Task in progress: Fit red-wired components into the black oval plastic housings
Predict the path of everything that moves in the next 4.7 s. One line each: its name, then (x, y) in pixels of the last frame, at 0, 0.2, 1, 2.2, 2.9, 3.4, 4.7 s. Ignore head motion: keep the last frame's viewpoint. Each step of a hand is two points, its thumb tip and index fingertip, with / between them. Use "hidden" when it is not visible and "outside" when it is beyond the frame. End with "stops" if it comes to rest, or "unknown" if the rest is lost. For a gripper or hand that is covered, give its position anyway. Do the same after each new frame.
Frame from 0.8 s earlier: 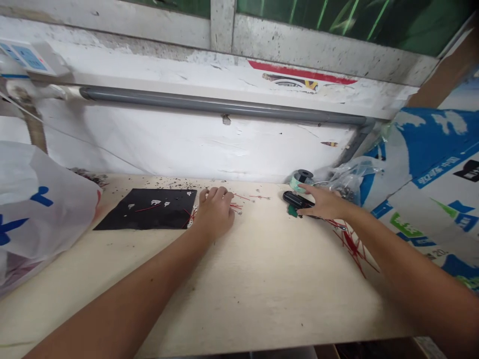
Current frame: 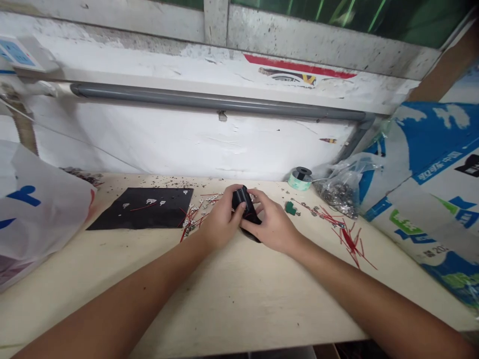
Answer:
black oval plastic housing: (246, 211) (247, 219) (249, 234) (249, 236) (248, 235) (248, 235) (254, 224)
red wire with metal terminal: hidden (248, 234) (251, 231) (250, 233) (249, 233) (250, 234) (258, 224)
left hand: (243, 204)/(242, 187) (241, 203)/(240, 189) (246, 209)/(250, 210) (246, 208)/(250, 215) (246, 210)/(251, 214) (248, 210)/(249, 209) (248, 203)/(251, 204)
right hand: (242, 218)/(245, 194) (251, 210)/(248, 203) (249, 213)/(248, 213) (254, 213)/(248, 220) (254, 214)/(248, 220) (254, 209)/(247, 212) (254, 210)/(254, 197)

